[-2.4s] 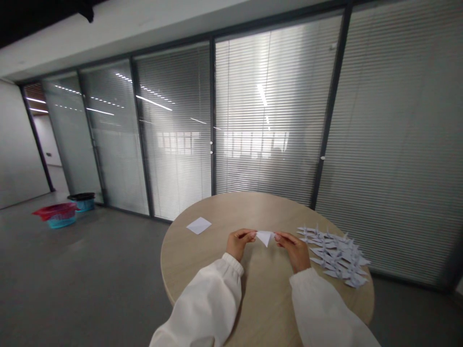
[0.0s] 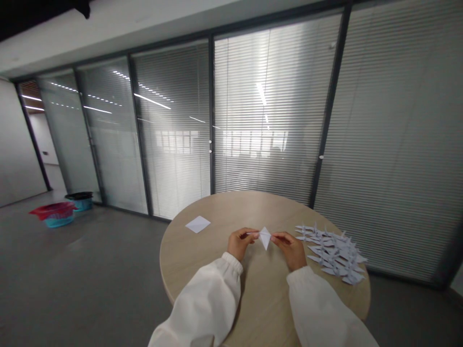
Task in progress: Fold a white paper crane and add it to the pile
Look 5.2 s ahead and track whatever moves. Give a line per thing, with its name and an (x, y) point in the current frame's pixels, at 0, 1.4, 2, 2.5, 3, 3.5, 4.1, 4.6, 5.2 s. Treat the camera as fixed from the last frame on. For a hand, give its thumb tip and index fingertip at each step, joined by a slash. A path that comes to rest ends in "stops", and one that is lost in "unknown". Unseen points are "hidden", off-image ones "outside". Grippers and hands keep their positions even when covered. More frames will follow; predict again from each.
white origami paper: (265, 237) (258, 232) (256, 235) (258, 229) (263, 238) (262, 235) stops
left hand: (258, 234)/(258, 232) (246, 226)/(247, 219) (245, 225)/(246, 219) (258, 236)/(251, 222) (262, 240)/(260, 225) (256, 236)/(256, 229) (256, 235)/(257, 231) (253, 234)/(253, 230) (252, 233)/(252, 233)

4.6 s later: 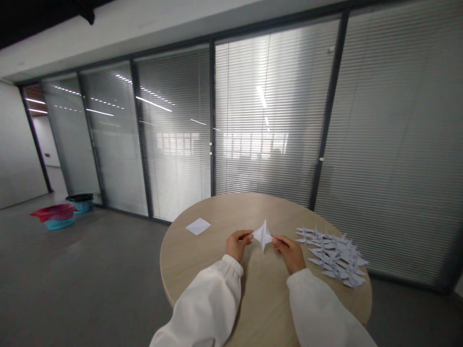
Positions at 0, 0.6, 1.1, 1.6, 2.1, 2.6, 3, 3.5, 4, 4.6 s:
white origami paper: (263, 235) (263, 236) (263, 235) (260, 234) (261, 236) (264, 239) (263, 239) (263, 241) (264, 244) (263, 245)
left hand: (254, 236)/(254, 232) (252, 235)/(252, 235) (250, 235)/(250, 234) (259, 241)/(250, 224) (259, 242)/(256, 228) (260, 242)/(259, 231) (258, 239)/(260, 234) (259, 238)/(261, 235) (260, 239)/(261, 237) (263, 242)/(264, 243)
right hand: (275, 239)/(271, 236) (277, 239)/(273, 237) (278, 239)/(274, 237) (273, 241)/(269, 238) (273, 240)/(274, 226) (270, 244)/(266, 236) (270, 242)/(268, 238) (270, 242)/(268, 239) (269, 244)/(268, 241) (269, 244)/(268, 244)

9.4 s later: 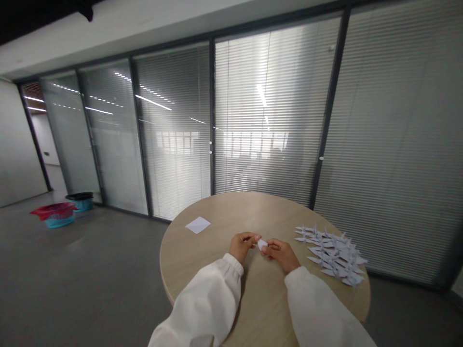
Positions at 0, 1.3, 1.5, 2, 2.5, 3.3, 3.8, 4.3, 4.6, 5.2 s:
left hand: (260, 237)/(262, 239) (264, 244)/(263, 237) (265, 248)/(264, 235) (265, 256)/(267, 237) (264, 255)/(265, 242) (262, 243)/(260, 243) (259, 241)/(258, 240) (259, 241)/(258, 242) (261, 242)/(259, 243) (260, 247)/(262, 249)
right hand: (264, 249)/(262, 246) (265, 244)/(264, 246) (266, 244)/(264, 247) (264, 246)/(264, 246) (262, 248)/(262, 248) (265, 245)/(263, 242) (266, 245)/(263, 241) (266, 246)/(263, 242) (264, 249)/(263, 251) (262, 251)/(262, 257)

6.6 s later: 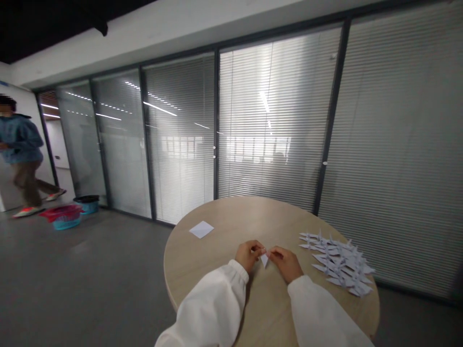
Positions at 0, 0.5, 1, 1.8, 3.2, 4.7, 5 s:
right hand: (269, 253)/(267, 257) (268, 255)/(267, 260) (268, 254)/(268, 261) (267, 267)/(263, 258) (272, 249)/(270, 253) (267, 254)/(268, 259) (267, 254)/(267, 258)

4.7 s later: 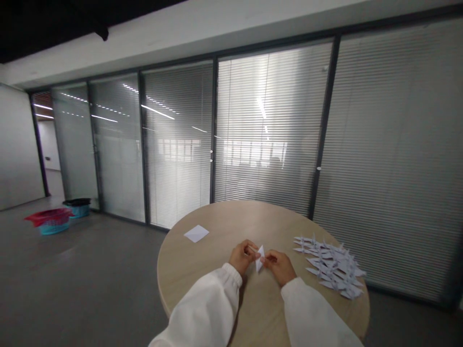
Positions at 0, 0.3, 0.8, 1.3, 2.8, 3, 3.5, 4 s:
left hand: (262, 255)/(257, 250) (261, 254)/(256, 248) (264, 262)/(259, 244) (264, 262)/(268, 247) (257, 253)/(256, 251) stops
right hand: (262, 258)/(263, 263) (262, 258)/(262, 262) (266, 251)/(264, 258) (267, 252)/(267, 259) (270, 251)/(267, 239) (271, 252)/(267, 240) (271, 253)/(265, 243) (264, 259)/(261, 250)

